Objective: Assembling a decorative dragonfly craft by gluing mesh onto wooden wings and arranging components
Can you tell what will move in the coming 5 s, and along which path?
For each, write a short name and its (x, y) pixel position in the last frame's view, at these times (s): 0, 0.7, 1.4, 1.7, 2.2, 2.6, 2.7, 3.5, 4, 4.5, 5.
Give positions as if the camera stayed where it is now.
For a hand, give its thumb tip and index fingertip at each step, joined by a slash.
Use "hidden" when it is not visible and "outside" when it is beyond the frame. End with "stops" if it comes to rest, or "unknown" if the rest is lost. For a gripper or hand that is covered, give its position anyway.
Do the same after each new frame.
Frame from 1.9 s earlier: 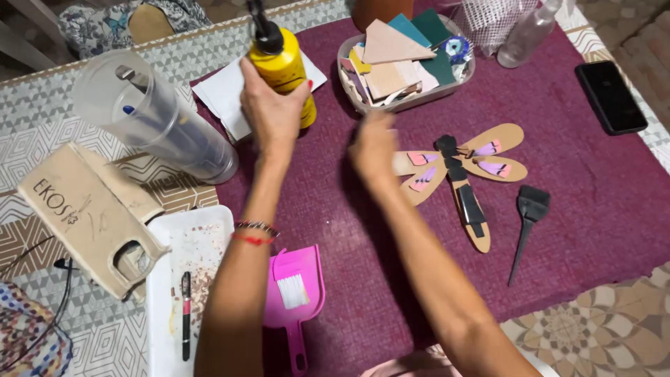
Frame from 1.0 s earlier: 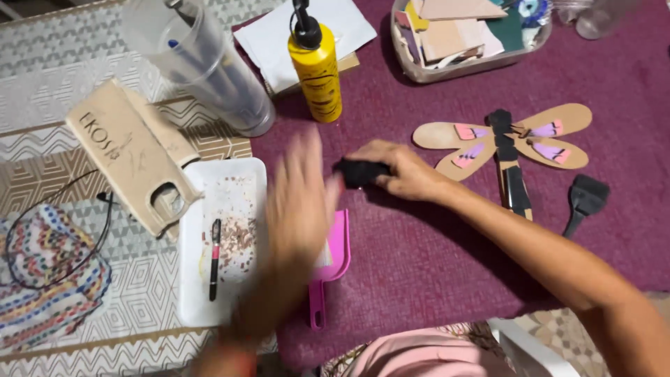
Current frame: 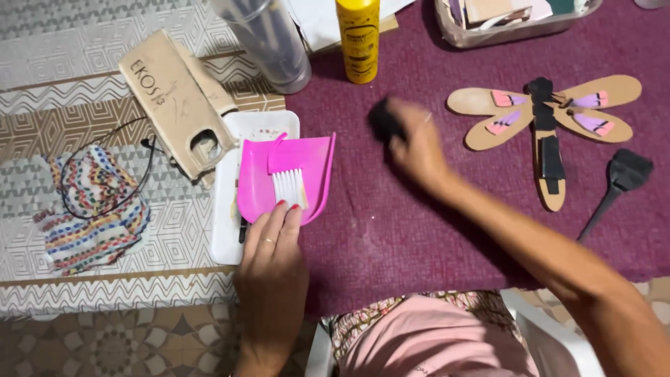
black cloth: (386, 120) (335, 322) (384, 271) (419, 190) (417, 201) stops
pink dustpan with small brush: (286, 181) (311, 172) (335, 174) (332, 172) (326, 176) stops
beige EKOS bag: (178, 103) (178, 103) (178, 103) (178, 103) (177, 98) (157, 87) (161, 84) (88, 41) (111, 7) (157, 32) (172, 40)
tall clear plastic container with tools: (266, 40) (266, 40) (266, 40) (266, 40) (266, 40) (266, 40) (266, 40) (266, 40) (266, 40) (266, 40) (241, 15)
left hand: (278, 241)/(296, 211) (316, 216)/(319, 197) (341, 209)/(343, 193) (363, 215)/(342, 188) (179, 122)/(154, 110) (131, 100)/(116, 87) (140, 104)/(125, 94) outside outside (170, 18)/(175, 15) (206, 70)/(195, 56)
right hand: (400, 142)/(390, 104) (353, 335)/(317, 326) (392, 283)/(373, 263) (429, 225)/(413, 183) (352, 218)/(335, 202) (293, 137)/(291, 136) (260, 112)/(259, 114) (179, 31)/(188, 44) (161, 23)/(167, 15) (217, 92)/(210, 89) (257, 40)/outside

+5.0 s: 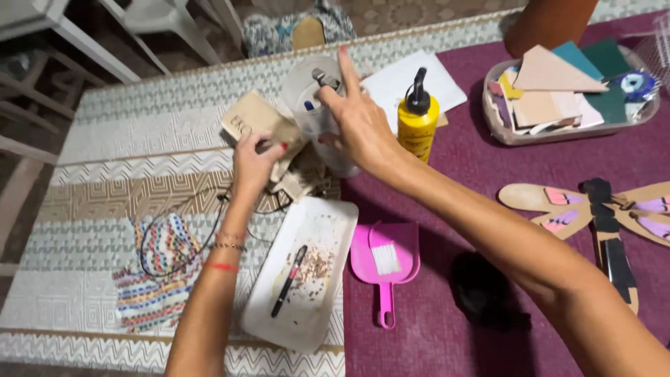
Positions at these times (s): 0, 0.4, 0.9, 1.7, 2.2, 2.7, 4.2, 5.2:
yellow glue bottle: (418, 126) (418, 126) (418, 126) (418, 126) (418, 126) (391, 121) (306, 123) (306, 123)
beige EKOS bag: (268, 136) (260, 132) (271, 120) (287, 89) stops
tall clear plastic container with tools: (322, 113) (308, 114) (310, 100) (305, 110) (283, 104) (280, 125) (273, 144) (273, 144)
black earphone cable: (199, 218) (199, 218) (199, 218) (168, 238) (234, 238) stops
plastic tub of tile pieces: (571, 93) (571, 93) (571, 93) (571, 93) (571, 93) (571, 93) (557, 97) (545, 113)
left hand: (282, 149)/(273, 137) (279, 152)/(263, 145) (261, 147)/(257, 121) (159, 229)/(163, 228) (315, 141)/(228, 89) (304, 130)/(234, 107) (465, 138)/(464, 114) (472, 132)/(442, 142)
right hand: (333, 132)/(324, 103) (311, 130)/(317, 99) (316, 109)/(320, 71) (299, 128)/(313, 77) (300, 134)/(307, 65) (374, 157)/(392, 123) (631, 98)/(633, 82) (664, 83)/outside

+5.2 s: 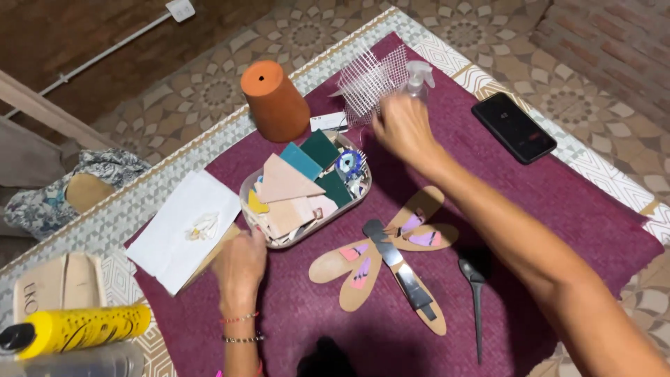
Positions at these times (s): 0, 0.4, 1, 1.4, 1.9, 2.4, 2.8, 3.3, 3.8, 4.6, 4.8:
bunch of white mesh pieces: (374, 81) (369, 93) (282, 58) (277, 199) (338, 201) (258, 299) (216, 330) (265, 324) (274, 312) (297, 279) (288, 276)
left hand: (263, 227)/(253, 240) (298, 141)/(282, 128) (283, 126)/(241, 110) (247, 218)/(238, 213) (191, 302)/(151, 313) (248, 318)/(255, 298) (229, 326)/(224, 315) (263, 313)/(270, 307) (268, 323)/(275, 307) (297, 307)/(297, 294) (291, 301)/(291, 305)
right hand: (374, 120)/(385, 121) (368, 115)/(366, 64) (312, 82)/(306, 68) (292, 205)/(295, 182) (318, 200)/(321, 170) (281, 287)/(289, 267) (303, 244)/(309, 239) (277, 316)/(268, 291) (287, 284)/(292, 247) (307, 254)/(332, 219) (301, 255)/(310, 228)

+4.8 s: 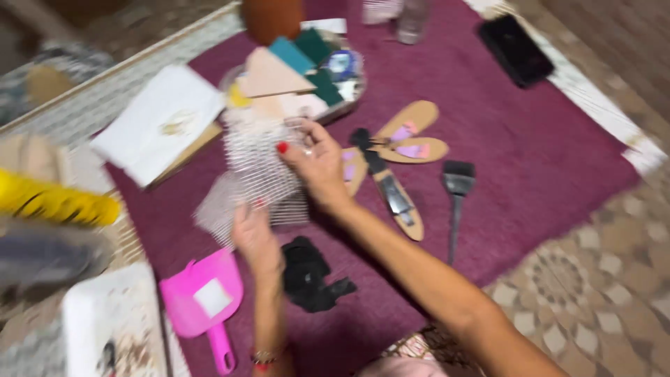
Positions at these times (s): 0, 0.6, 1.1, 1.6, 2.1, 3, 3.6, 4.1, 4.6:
bunch of white mesh pieces: (264, 168) (374, 118) (296, 173) (272, 163) (290, 170) (288, 175) (279, 191) (296, 208) (301, 206)
left hand: (265, 199)/(266, 202) (249, 212)/(191, 212) (224, 209)/(211, 206) (272, 235)/(207, 185) (266, 215)/(272, 207) (291, 212)/(260, 180) (266, 212)/(259, 192) (268, 217)/(277, 233) (270, 220)/(275, 244)
right hand: (279, 145)/(291, 121) (353, 100)/(335, 90) (306, 176)/(281, 152) (281, 157)/(285, 157) (291, 134)/(290, 122) (284, 140)/(288, 133) (275, 175)/(276, 144) (281, 149)/(287, 141) (279, 149)/(284, 137)

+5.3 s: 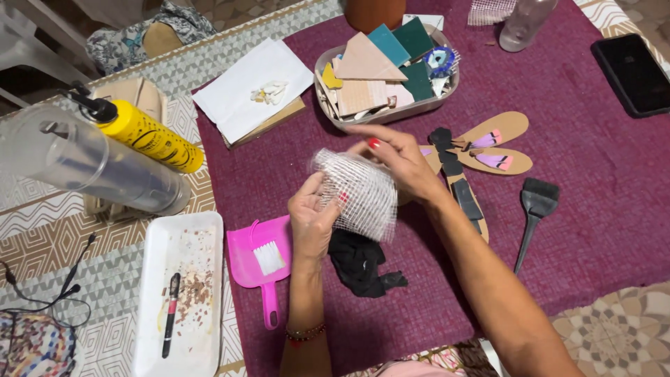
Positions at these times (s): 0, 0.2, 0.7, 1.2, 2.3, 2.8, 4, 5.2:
bunch of white mesh pieces: (357, 194) (343, 183) (341, 182) (358, 161) (366, 138) (375, 132) (421, 97) (382, 124)
left hand: (347, 197)/(335, 168) (332, 191)/(314, 164) (335, 187)/(306, 155) (340, 188)/(330, 169) (315, 169)/(273, 167) (348, 174)/(346, 172) (257, 194)/(253, 192) (273, 186)/(265, 188)
right hand: (371, 142)/(346, 126) (370, 247)/(328, 140) (361, 238)/(332, 135) (389, 124)/(381, 118) (365, 139)/(376, 126) (365, 158)/(367, 157) (396, 102)/(407, 122) (364, 110)/(380, 115)

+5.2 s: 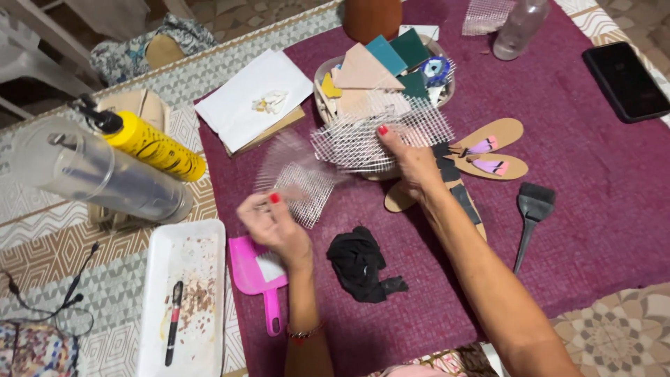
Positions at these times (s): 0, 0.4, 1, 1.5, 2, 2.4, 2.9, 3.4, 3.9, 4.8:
bunch of white mesh pieces: (379, 134) (349, 162) (340, 172) (329, 170) (332, 172) (321, 192) (319, 197) (293, 172) (302, 174) (337, 167)
left hand: (273, 196)/(265, 198) (313, 180)/(310, 178) (310, 183)/(307, 180) (299, 185)/(296, 179) (307, 185)/(303, 179) (264, 194)/(308, 161) (273, 191)/(274, 193) (277, 197)/(264, 195) (283, 186)/(283, 175) (313, 183)/(305, 168)
right hand: (361, 121)/(377, 125) (353, 155)/(353, 148) (353, 162)/(346, 164) (355, 157)/(355, 142) (350, 176)/(360, 167) (327, 203)/(316, 201) (337, 203)/(332, 187) (348, 162)/(327, 158) (333, 185)/(352, 128) (356, 156)/(370, 144)

